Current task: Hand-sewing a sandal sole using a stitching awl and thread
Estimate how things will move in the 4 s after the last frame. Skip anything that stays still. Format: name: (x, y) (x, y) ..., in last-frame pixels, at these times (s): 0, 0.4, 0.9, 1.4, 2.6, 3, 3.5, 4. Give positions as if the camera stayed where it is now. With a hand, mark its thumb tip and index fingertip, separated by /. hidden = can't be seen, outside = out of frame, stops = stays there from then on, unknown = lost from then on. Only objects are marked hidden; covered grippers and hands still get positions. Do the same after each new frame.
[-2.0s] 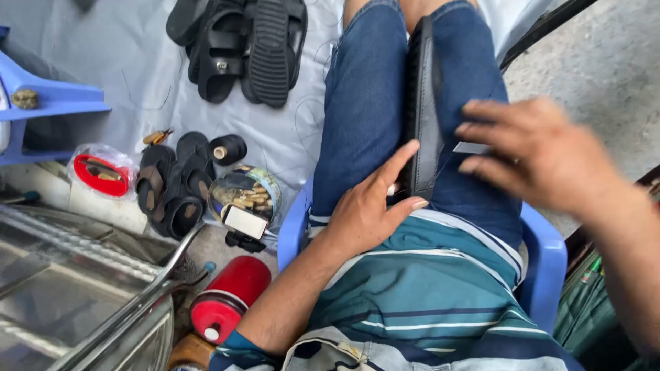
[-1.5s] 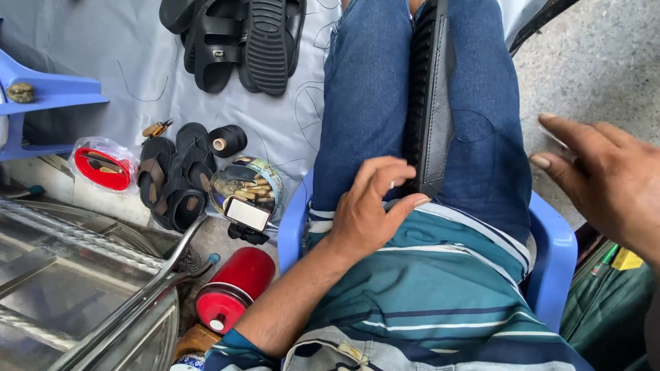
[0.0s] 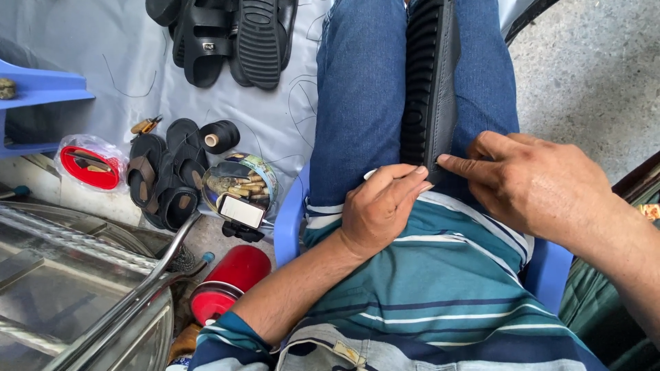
black sandal with ribbed sole: (430, 88) (431, 87) (434, 95) (432, 92) (435, 81) (412, 84) (413, 85) (413, 94)
stitching awl: (437, 162) (440, 160) (428, 160) (419, 160) (459, 165) (443, 162) (461, 158) (473, 178)
black sewing thread: hidden hidden (403, 179) hidden hidden hidden (428, 165) (425, 192)
left hand: (425, 184)/(422, 170) (426, 182)/(423, 165) (369, 195)/(377, 187) (406, 176)/(412, 151) (450, 181)/(453, 170) (438, 177)/(441, 162) (428, 179)/(429, 166) (406, 202)/(410, 195)
right hand: (472, 179)/(443, 157) (465, 168)/(444, 160) (463, 176)/(447, 158) (459, 180)/(437, 157) (500, 202)/(463, 157) (491, 191)/(447, 152) (435, 170)/(435, 160) (445, 177)/(468, 197)

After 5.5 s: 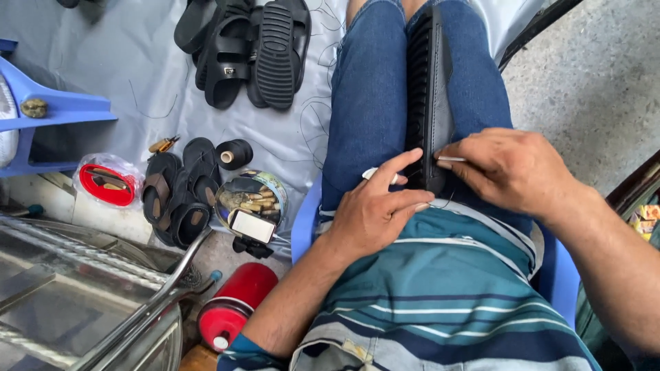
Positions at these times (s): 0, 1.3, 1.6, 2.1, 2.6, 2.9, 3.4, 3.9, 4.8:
stitching awl: (452, 159) (471, 162) (443, 164) (440, 161) (441, 162) (440, 161) (438, 159) stops
black sewing thread: (443, 204) (376, 173) hidden hidden hidden hidden hidden hidden (416, 175)
left hand: (419, 207)/(430, 197) (323, 159)/(341, 176) (423, 189)/(411, 163) (431, 187)/(421, 167) (432, 185)/(424, 167) (430, 186)/(426, 167) (431, 185)/(427, 166) (440, 185)/(428, 168) (390, 189)/(397, 181)
right hand: (449, 165)/(443, 156) (477, 194)/(460, 150) (485, 180)/(448, 161) (481, 173)/(443, 155) (477, 178)/(444, 155) (472, 170)/(444, 157) (456, 166)/(442, 158) (479, 175)/(448, 154) (471, 173)/(450, 157)

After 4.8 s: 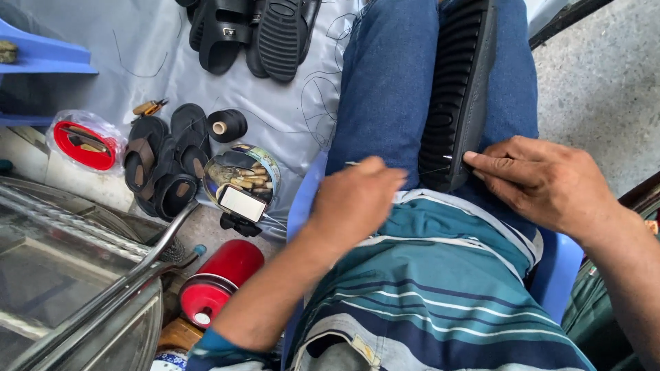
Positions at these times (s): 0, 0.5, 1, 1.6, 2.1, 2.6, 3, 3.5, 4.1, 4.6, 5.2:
stitching awl: (450, 157) (445, 158) (473, 165) (511, 175) (470, 167) outside (487, 150) (488, 160) (465, 157) (458, 154) (458, 152)
black sewing thread: (428, 171) hidden hidden (474, 168) hidden hidden hidden hidden hidden hidden hidden
left hand: (399, 183)/(407, 175) (417, 164)/(427, 142) (440, 179)/(465, 144) (465, 165)/(470, 156) (448, 190)/(454, 184) (436, 182)/(449, 160) (431, 215)/(442, 225) (417, 171)/(441, 145) (447, 181)/(439, 147) (450, 179)/(443, 157) (445, 178)/(449, 159)
right hand: (486, 175)/(467, 156) (478, 177)/(460, 157) (546, 178)/(509, 143) (506, 192)/(492, 127) (469, 179)/(486, 177) (650, 112)/(641, 84) (470, 151)/(467, 145) (469, 153)/(467, 149) (503, 172)/(469, 149) (504, 169)/(462, 146) (484, 172)/(462, 149)

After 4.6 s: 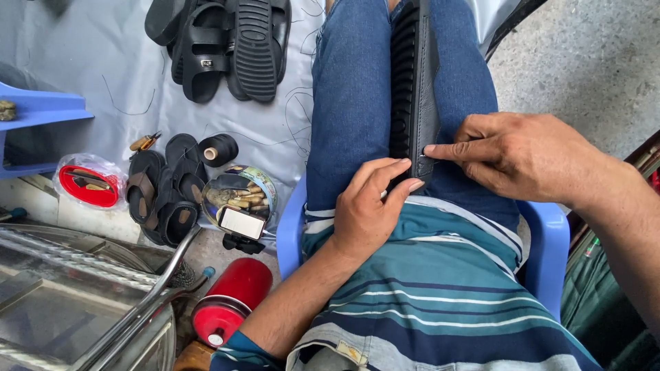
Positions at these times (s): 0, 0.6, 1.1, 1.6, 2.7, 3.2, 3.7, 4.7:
black sandal with ribbed sole: (414, 91) (413, 93) (410, 92) (416, 95) (417, 96) (417, 91) (419, 98) (420, 111)
stitching awl: (425, 156) (425, 153) (420, 148) (414, 150) (469, 153) (445, 165) (454, 174) (474, 194)
black sewing thread: hidden hidden hidden (398, 170) (449, 159) (429, 172) (548, 125) hidden
left hand: (418, 182)/(407, 162) (415, 181)/(413, 163) (416, 179)/(411, 161) (374, 193)/(382, 188) (424, 180)/(430, 133) (419, 174)/(421, 167) (414, 204)/(420, 200) (387, 199)/(408, 171)
right hand: (470, 165)/(427, 147) (452, 171)/(429, 149) (437, 156)/(429, 149) (447, 163)/(432, 147) (512, 179)/(474, 142) (445, 171)/(454, 168) (546, 204)/(529, 196) (447, 186)/(437, 177)

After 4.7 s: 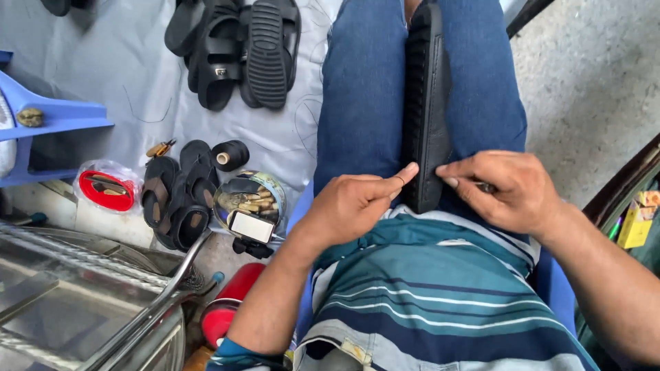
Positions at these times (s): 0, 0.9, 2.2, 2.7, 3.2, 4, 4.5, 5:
stitching awl: (481, 185) (434, 171) (425, 166) (449, 165) (474, 164) (471, 171) (498, 184) (460, 186)
black sewing thread: hidden hidden hidden hidden hidden (444, 182) (447, 198) (445, 198)
left hand: (394, 192)/(415, 164) (423, 198)/(412, 175) (387, 204)/(398, 203) (403, 189)/(443, 153) (442, 187)/(446, 155) (428, 187)/(435, 178) (424, 194)/(432, 190) (431, 195)/(435, 190)
right hand: (454, 178)/(444, 170) (479, 185)/(438, 162) (468, 184)/(443, 161) (477, 199)/(447, 163) (522, 186)/(477, 155) (462, 174)/(474, 175) (467, 196)/(461, 199) (455, 192)/(459, 172)

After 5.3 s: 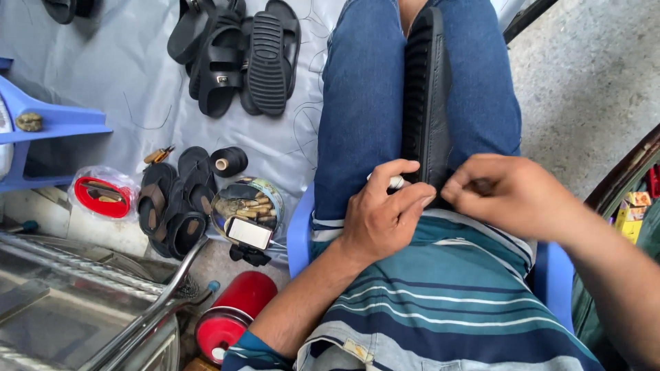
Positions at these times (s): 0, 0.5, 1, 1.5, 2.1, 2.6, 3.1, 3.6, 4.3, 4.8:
stitching awl: (481, 187) (464, 171) (467, 179) (439, 165) (432, 162) (424, 160) (417, 159) (430, 161) (419, 159) (422, 160)
black sewing thread: (438, 196) (405, 173) (395, 172) (384, 171) hidden hidden hidden hidden hidden hidden
left hand: (422, 194)/(429, 191) (384, 194)/(392, 171) (411, 201)/(415, 160) (311, 142)/(311, 140) (420, 188)/(413, 166) (420, 188)/(417, 167) (429, 190)/(422, 168) (443, 201)/(427, 170) (432, 199)/(424, 170) (390, 196)/(399, 196)
right hand: (458, 192)/(454, 190) (460, 172)/(461, 154) (451, 171)/(440, 161) (480, 185)/(444, 153) (476, 176)/(434, 152) (460, 180)/(437, 154) (447, 161)/(442, 156) (470, 175)/(446, 155) (450, 164)/(442, 151) (464, 173)/(440, 155)

